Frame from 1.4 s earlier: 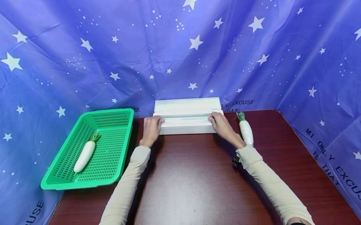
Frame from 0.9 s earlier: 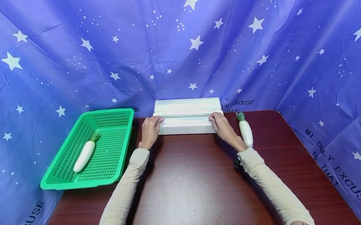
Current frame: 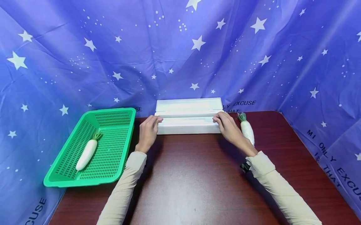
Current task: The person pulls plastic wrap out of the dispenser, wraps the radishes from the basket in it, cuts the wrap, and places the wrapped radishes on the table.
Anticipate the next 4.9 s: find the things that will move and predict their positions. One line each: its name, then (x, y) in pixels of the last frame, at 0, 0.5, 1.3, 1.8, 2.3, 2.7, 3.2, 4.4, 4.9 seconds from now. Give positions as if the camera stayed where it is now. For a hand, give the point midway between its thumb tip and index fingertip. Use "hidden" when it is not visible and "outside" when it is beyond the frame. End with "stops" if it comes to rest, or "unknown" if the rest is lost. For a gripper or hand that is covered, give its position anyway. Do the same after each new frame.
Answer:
clear plastic wrap sheet: (188, 121) (188, 120) (188, 120) (189, 121) (188, 121) (188, 120) (190, 120) (191, 148) (191, 148)
left hand: (164, 119) (162, 119) (160, 119) (159, 118) (158, 117) (157, 117) (156, 117) (172, 162) (173, 163)
right hand: (217, 119) (218, 119) (222, 120) (222, 120) (223, 121) (225, 117) (227, 115) (217, 162) (217, 164)

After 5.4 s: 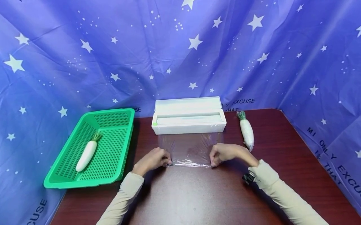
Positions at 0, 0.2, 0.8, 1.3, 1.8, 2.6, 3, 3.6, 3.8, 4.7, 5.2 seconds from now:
left hand: (172, 165) (171, 167) (170, 169) (167, 169) (167, 170) (164, 169) (164, 154) (148, 133) (142, 131) (95, 115) (98, 129)
right hand: (217, 167) (218, 170) (218, 167) (219, 163) (217, 155) (225, 155) (224, 128) (223, 120) (223, 118) (222, 124) (223, 124)

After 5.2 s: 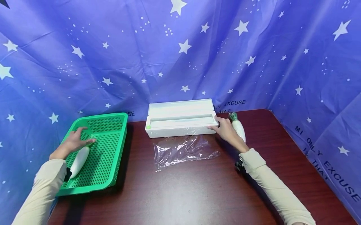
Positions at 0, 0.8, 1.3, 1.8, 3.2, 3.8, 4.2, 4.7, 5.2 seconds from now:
white radish with green top: (80, 161) hidden hidden (84, 151) (134, 131) (162, 137) (173, 145) (180, 146) (182, 147)

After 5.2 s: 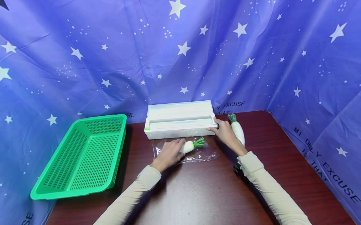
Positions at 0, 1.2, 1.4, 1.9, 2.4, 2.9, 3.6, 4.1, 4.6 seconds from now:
clear plastic wrap sheet: (185, 153) (185, 153) (185, 153) (185, 153) (185, 153) (183, 152) (183, 145) stops
left hand: (187, 149) (185, 148) (181, 150) (172, 162) (165, 167) (160, 168) (156, 152) (157, 143) (158, 142)
right hand: (214, 123) (214, 122) (213, 124) (214, 123) (207, 154) (213, 162) (209, 142) (208, 134) (209, 135)

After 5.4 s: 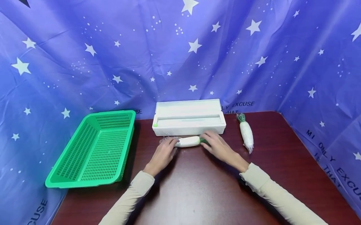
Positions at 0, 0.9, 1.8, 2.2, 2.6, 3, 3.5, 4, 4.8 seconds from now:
left hand: (179, 144) (182, 140) (183, 144) (183, 144) (181, 141) (178, 141) (177, 140) (161, 126) (159, 125)
right hand: (204, 141) (197, 141) (197, 144) (196, 142) (197, 142) (196, 141) (195, 143) (192, 143) (175, 126)

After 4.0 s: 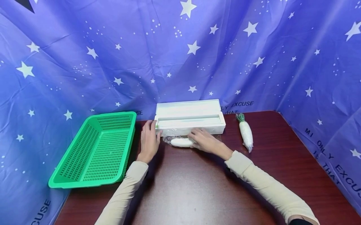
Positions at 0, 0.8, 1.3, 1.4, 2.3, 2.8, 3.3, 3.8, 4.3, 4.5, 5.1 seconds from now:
small green slide cutter: (157, 126) (157, 126) (157, 126) (157, 126) (159, 126) (167, 126) (169, 126) (171, 126) (192, 125) (197, 124) (208, 123)
right hand: (192, 143) (175, 126) (160, 124) (159, 124) (161, 128) (169, 127) (171, 127) (173, 127) (193, 125) (198, 125) (210, 124)

